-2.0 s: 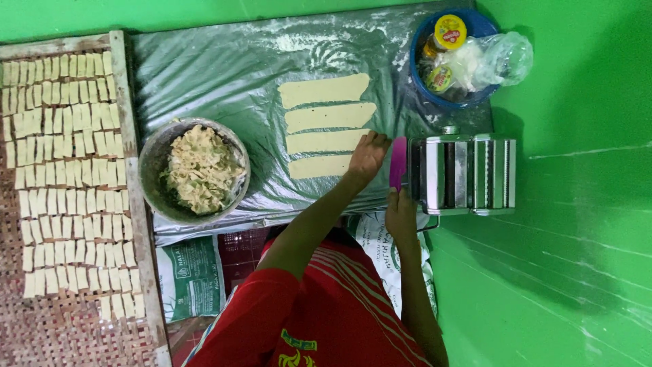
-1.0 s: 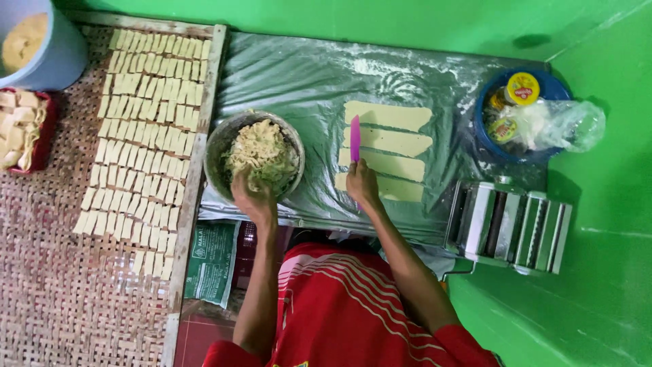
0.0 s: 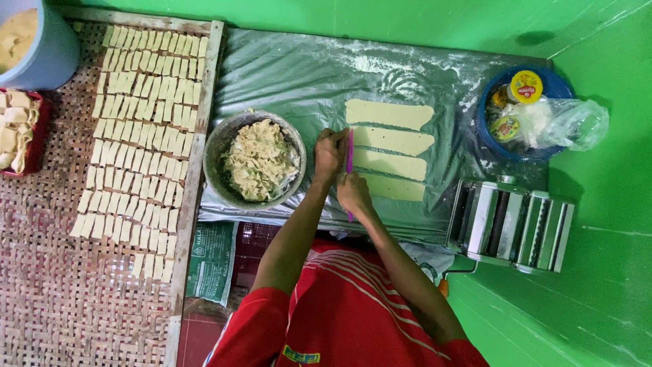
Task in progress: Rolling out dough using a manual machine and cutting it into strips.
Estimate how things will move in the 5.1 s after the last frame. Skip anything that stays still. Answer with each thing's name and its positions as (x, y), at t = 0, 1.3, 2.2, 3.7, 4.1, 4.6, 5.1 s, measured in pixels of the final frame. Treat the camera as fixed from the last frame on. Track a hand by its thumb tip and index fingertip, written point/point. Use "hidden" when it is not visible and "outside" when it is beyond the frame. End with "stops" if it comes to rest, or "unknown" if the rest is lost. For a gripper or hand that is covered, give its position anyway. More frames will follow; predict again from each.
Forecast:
pink plastic knife: (350, 156) (367, 168) (430, 151) (433, 151) (442, 166) (435, 173) (424, 135)
pointed dough trimming: hidden hidden (429, 143) (429, 143) (441, 137) (385, 147) hidden
left hand: (345, 137)/(346, 129) (342, 140)/(343, 132) (303, 166)/(303, 155) (415, 161)/(421, 142) (440, 149)/(452, 135) (391, 143)/(398, 134) (271, 176)/(268, 167)
right hand: (343, 175)/(346, 183) (364, 186)/(359, 193) (423, 168)/(425, 173) (422, 176)/(423, 176) (437, 187)/(430, 196) (430, 191)/(423, 202) (419, 154)/(425, 156)

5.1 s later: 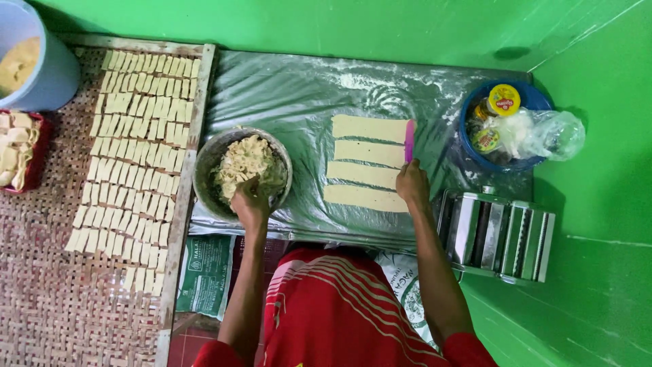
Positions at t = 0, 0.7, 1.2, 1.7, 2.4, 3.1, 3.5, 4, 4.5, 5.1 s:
pink plastic knife: (410, 145) (409, 144) (411, 134) (416, 129) (433, 176) (339, 133) (329, 133) (326, 131) (318, 140) (372, 199)
small dough trimming: hidden hidden (418, 125) (402, 128) (400, 126) hidden hidden hidden hidden hidden
thin dough trimming: hidden hidden hidden hidden hidden hidden hidden (294, 122) (294, 122) (310, 123)
left hand: (259, 186)/(256, 177) (406, 157)/(404, 136) (405, 152)/(406, 135) (406, 139)/(405, 127) (399, 127)/(406, 118) (255, 180)/(251, 178) (267, 169)/(266, 165) (279, 182)/(270, 163) (278, 183)/(267, 163) (321, 138)/(325, 123)
right hand: (405, 164)/(411, 165) (389, 172)/(406, 170) (404, 157)/(407, 163) (410, 153)/(413, 160) (426, 194)/(421, 205) (336, 151)/(340, 154) (324, 153)/(329, 156) (319, 151)/(324, 157) (314, 155)/(319, 162) (364, 220)/(358, 228)

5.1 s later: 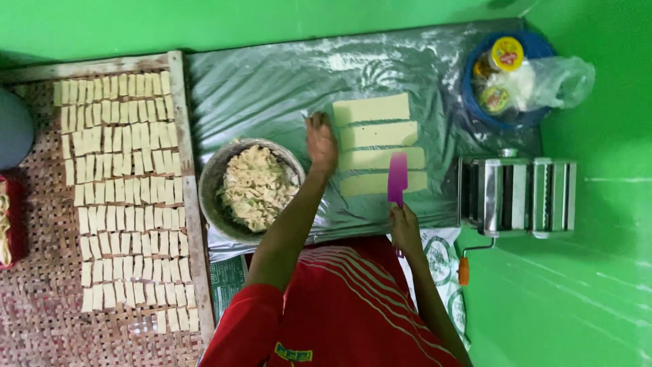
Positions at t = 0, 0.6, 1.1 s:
pink plastic knife: (397, 182) (373, 192) (368, 195)
thin dough trimming: (316, 118) (279, 194) hidden
left hand: (327, 130)/(327, 113) (287, 186)/(280, 181) (293, 214)/(289, 210)
right hand: (395, 205)/(390, 215) (377, 211)/(378, 210) (369, 217)/(372, 214)

